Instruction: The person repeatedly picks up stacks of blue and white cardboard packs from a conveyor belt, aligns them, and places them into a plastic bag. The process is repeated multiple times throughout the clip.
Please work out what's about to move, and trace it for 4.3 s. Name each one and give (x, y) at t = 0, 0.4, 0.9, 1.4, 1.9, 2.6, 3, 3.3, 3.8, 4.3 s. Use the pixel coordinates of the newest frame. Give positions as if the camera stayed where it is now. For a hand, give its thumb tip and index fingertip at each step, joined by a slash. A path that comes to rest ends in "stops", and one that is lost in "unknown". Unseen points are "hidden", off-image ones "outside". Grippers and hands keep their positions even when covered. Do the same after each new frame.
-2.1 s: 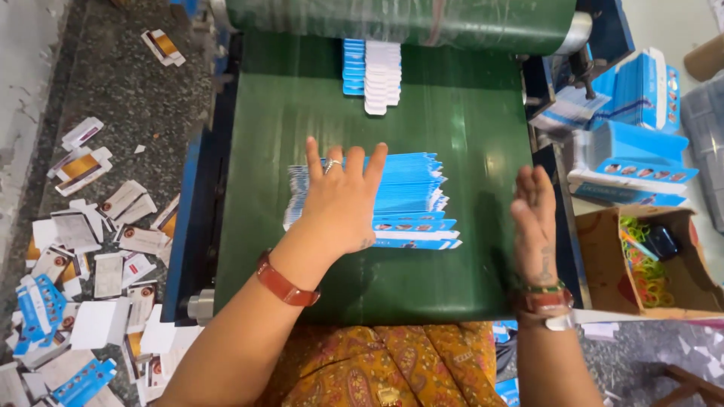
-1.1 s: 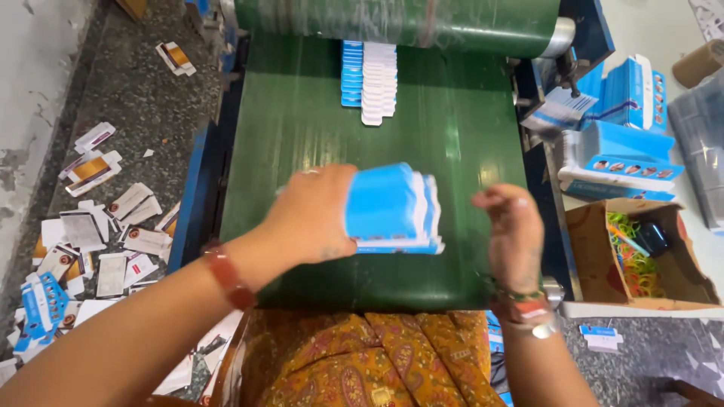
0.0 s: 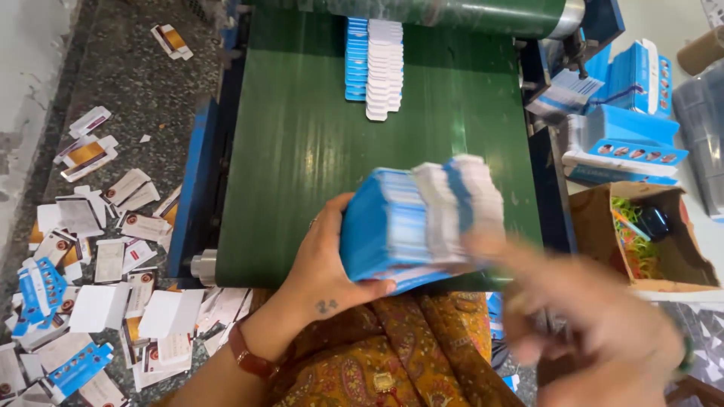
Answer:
stack of blue and white cartons: (416, 226) (341, 191) (338, 195) (320, 155) (373, 204) (383, 225) (526, 264) outside outside (719, 217)
thin green rubber band: hidden (420, 244) (443, 246) hidden hidden hidden hidden hidden hidden hidden
left hand: (390, 285)/(356, 197) (339, 231)/(338, 189) (308, 233)/(333, 194) (315, 214)/(320, 163) (352, 259)/(338, 153) (352, 265)/(319, 182) (425, 288)/(412, 200) (387, 251)/(379, 193) (386, 257)/(384, 220) (384, 260)/(381, 225)
right hand: (537, 388)/(479, 236) (411, 352)/(401, 299) (461, 259)/(447, 236) (459, 285)/(442, 257) (456, 256)/(493, 172) (408, 270)/(432, 185) (527, 286)/(549, 275) outside (715, 239)/outside (613, 225)/(620, 222)

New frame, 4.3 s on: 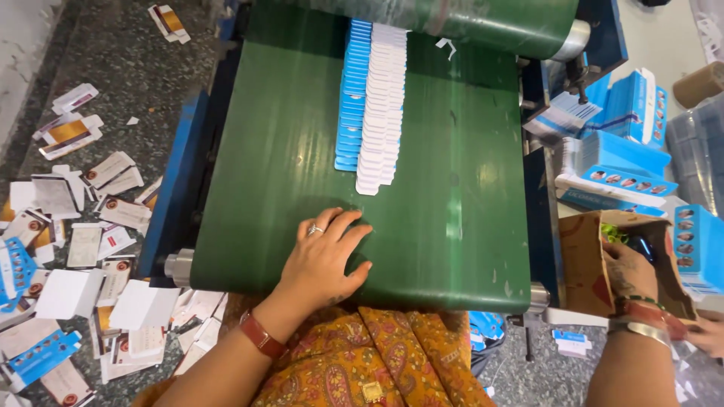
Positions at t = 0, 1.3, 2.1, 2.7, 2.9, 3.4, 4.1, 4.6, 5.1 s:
stack of blue and white cartons: (371, 104) (371, 104) (371, 104) (371, 104) (381, 111) (389, 82) (391, 87) (388, 89) (379, 97)
thin green rubber band: hidden (383, 257) (378, 243) hidden hidden hidden hidden hidden hidden
left hand: (366, 264)/(366, 228) (381, 269)/(379, 244) (340, 236)/(338, 220) (331, 184)/(326, 163) (363, 136)/(368, 133) (370, 110)/(351, 82) (366, 119)/(349, 90) (365, 123)/(347, 94) (364, 131)/(345, 102)
right hand: (596, 245)/(603, 243) (397, 252)/(393, 238) (426, 285)/(403, 272) (411, 198)/(410, 183) (404, 142)/(392, 131) (405, 107)/(404, 93) (401, 116)/(405, 103) (401, 119)/(403, 106) (400, 126)/(398, 114)

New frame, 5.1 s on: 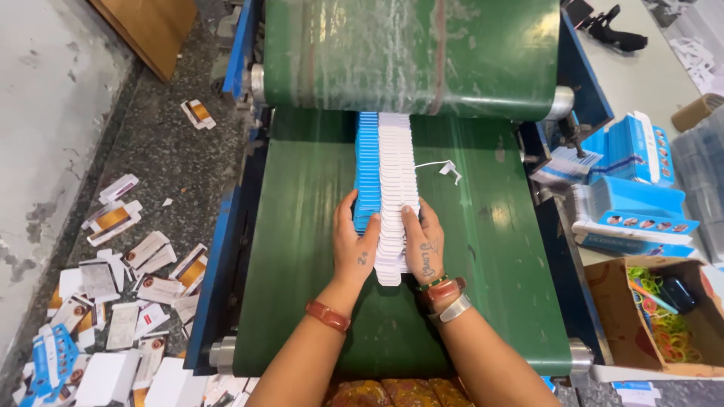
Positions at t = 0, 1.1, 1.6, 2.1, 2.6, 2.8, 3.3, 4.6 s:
left hand: (374, 215)/(354, 191) (375, 230)/(353, 205) (374, 239)/(352, 213) (373, 246)/(351, 221) (371, 185)/(359, 172) (370, 192)/(353, 178) (369, 199)/(352, 185) (371, 218)/(351, 202)
right hand: (407, 208)/(405, 194) (408, 223)/(405, 206) (408, 232)/(406, 213) (409, 239)/(405, 221) (410, 184)/(399, 186) (412, 189)/(400, 183) (411, 195)/(400, 188) (412, 213)/(400, 213)

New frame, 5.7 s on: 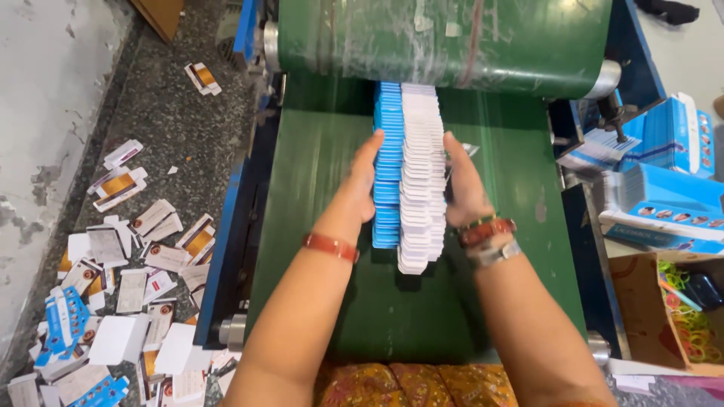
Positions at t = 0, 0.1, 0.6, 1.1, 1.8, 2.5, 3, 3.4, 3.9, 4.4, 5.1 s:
stack of blue and white cartons: (408, 179) (407, 177) (411, 219) (437, 292) (446, 278) (404, 278) (396, 258) (384, 265) (383, 270) (385, 278) (402, 286)
left hand: (380, 132)/(401, 139) (380, 117)/(406, 129) (399, 169)/(382, 170) (423, 288)/(406, 256) (431, 345)/(404, 243) (398, 306)/(430, 227) (397, 284)/(425, 201) (413, 263)/(427, 213) (313, 252)/(326, 208) (399, 300)/(404, 218) (412, 337)/(429, 252)
right hand: (446, 137)/(412, 145) (445, 122)/(410, 135) (438, 177)/(416, 178) (466, 326)/(458, 278) (420, 338)/(432, 268) (483, 269)/(486, 216) (444, 306)/(457, 238) (424, 303)/(414, 232) (421, 318)/(409, 233) (428, 324)/(423, 237) (450, 333)/(478, 241)

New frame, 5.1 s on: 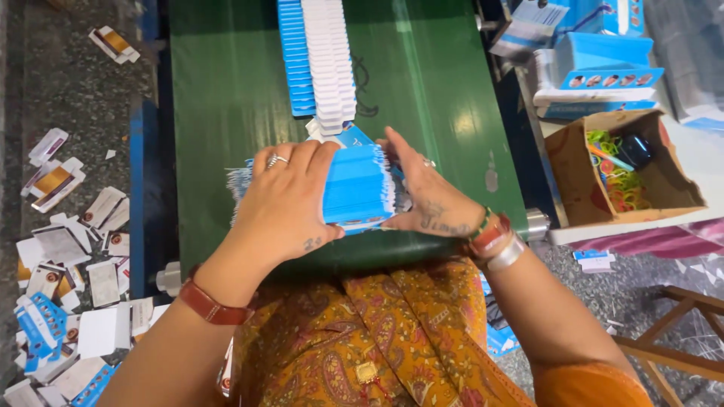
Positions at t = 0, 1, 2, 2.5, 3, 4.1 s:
stack of blue and white cartons: (322, 190) (326, 196) (571, 138) (718, 224) (681, 183) hidden
stack of blue and white cartons: (318, 63) (318, 63) (318, 63) (318, 63) (318, 63) (318, 78)
single flat blue and white carton: (343, 139) (343, 139) (343, 139) (360, 212) (341, 186) hidden
left hand: (339, 236)/(333, 145) (294, 258)/(227, 157) (442, 246)/(386, 135) (363, 266)/(376, 243) (313, 207)/(316, 185) (319, 99)/(292, 74)
right hand: (383, 229)/(391, 128) (407, 237)/(423, 135) (535, 235)/(547, 162) (714, 244)/(709, 243) (677, 230)/(664, 223) (352, 90)/(354, 72)

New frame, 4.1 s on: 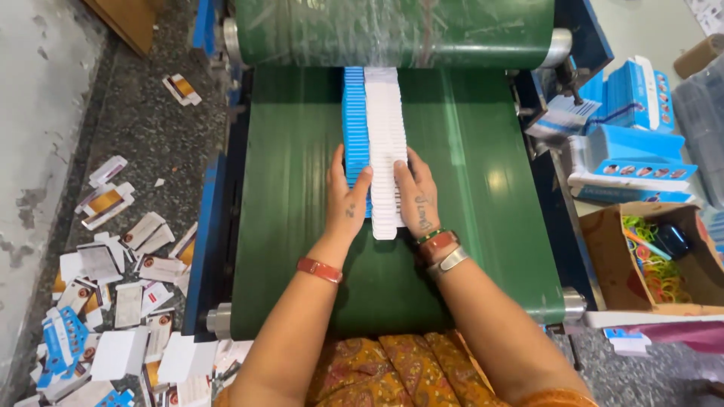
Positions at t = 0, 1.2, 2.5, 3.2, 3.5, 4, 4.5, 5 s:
stack of blue and white cartons: (373, 153) (374, 152) (379, 175) (411, 267) (405, 226) (383, 203) (383, 207) (373, 225)
left hand: (370, 168)/(348, 143) (350, 171)/(337, 160) (350, 135)/(349, 140) (384, 294)/(307, 196) (392, 263)/(354, 188) (366, 238)/(377, 160) (365, 235)/(370, 182) (360, 247)/(365, 205)
right hand: (400, 163)/(401, 147) (407, 165)/(392, 159) (400, 165)/(391, 158) (394, 305)/(391, 231) (399, 246)/(381, 217) (479, 182)/(486, 149) (378, 216)/(393, 159) (630, 223)/(634, 219)

